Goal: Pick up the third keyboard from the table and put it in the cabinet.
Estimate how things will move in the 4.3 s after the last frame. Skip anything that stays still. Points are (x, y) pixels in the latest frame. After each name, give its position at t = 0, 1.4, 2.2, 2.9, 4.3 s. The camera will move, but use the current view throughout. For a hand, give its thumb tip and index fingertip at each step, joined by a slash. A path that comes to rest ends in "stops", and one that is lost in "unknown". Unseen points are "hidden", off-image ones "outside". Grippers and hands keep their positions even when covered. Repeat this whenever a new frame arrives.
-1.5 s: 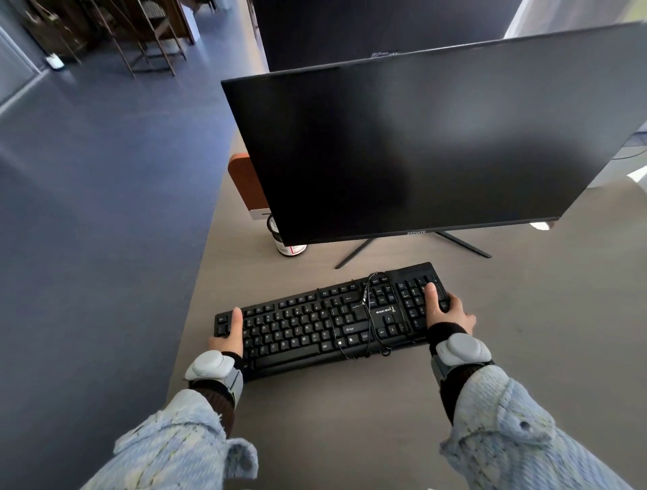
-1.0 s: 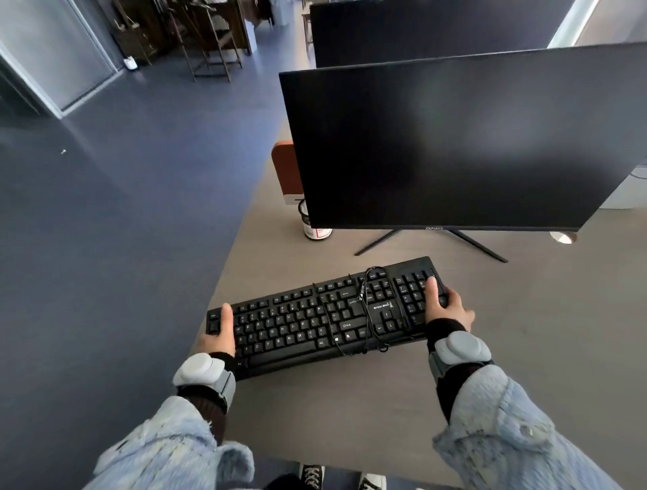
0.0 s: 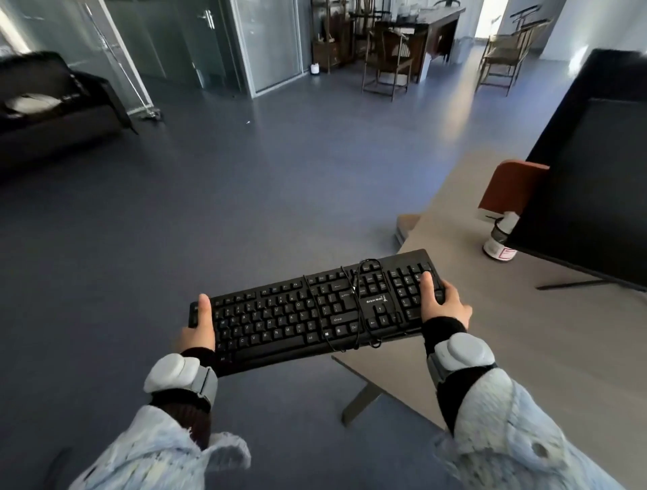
black keyboard with wrapped cable: (315, 311) (42, 254) outside outside hidden
left hand: (200, 295)/(211, 332) outside outside outside unknown
right hand: (429, 271)/(439, 280) (98, 183)/(124, 192) outside outside outside

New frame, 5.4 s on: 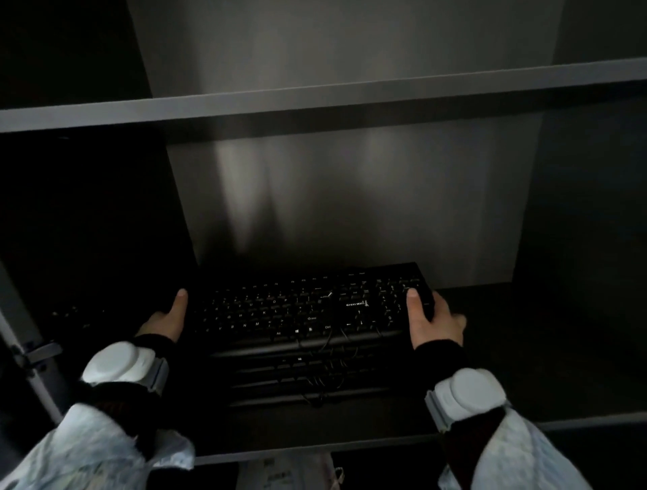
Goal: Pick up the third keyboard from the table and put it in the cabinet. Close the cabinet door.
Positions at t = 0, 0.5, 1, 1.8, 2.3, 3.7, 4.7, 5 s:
black keyboard with wrapped cable: (308, 308) (306, 309) (300, 308) (306, 327) stops
framed glass cabinet door: outside outside outside outside outside (83, 361) (183, 293) (198, 278)
left hand: (181, 289)/(171, 314) (179, 301)/(168, 298) (172, 329)/(173, 321) outside unknown
right hand: (412, 287)/(432, 288) (411, 278)/(422, 281) (407, 288)/(434, 276) outside outside unknown

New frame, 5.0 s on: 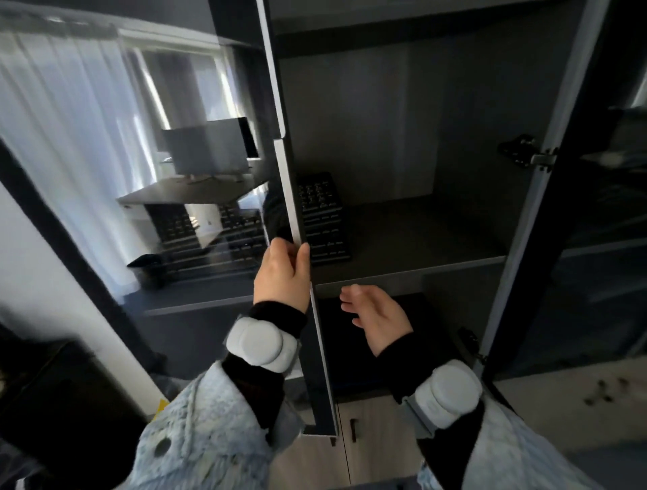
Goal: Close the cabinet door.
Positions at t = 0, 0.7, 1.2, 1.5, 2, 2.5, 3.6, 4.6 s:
framed glass cabinet door: (167, 192) (209, 205) (269, 345) stops
framed glass cabinet door: (581, 222) (581, 222) (581, 222) (581, 222) (581, 222) outside (459, 268) (430, 239)
left hand: (303, 242)/(294, 252) (319, 230)/(303, 233) (371, 249)/(368, 239) (505, 348)/(498, 338) outside outside (426, 360)/(417, 337) (261, 309)/(264, 299)
right hand: (349, 286)/(339, 294) (396, 282)/(392, 285) (454, 311)/(449, 314) (584, 391)/(578, 376) outside outside (444, 407)/(469, 377) (308, 288)/(329, 277)

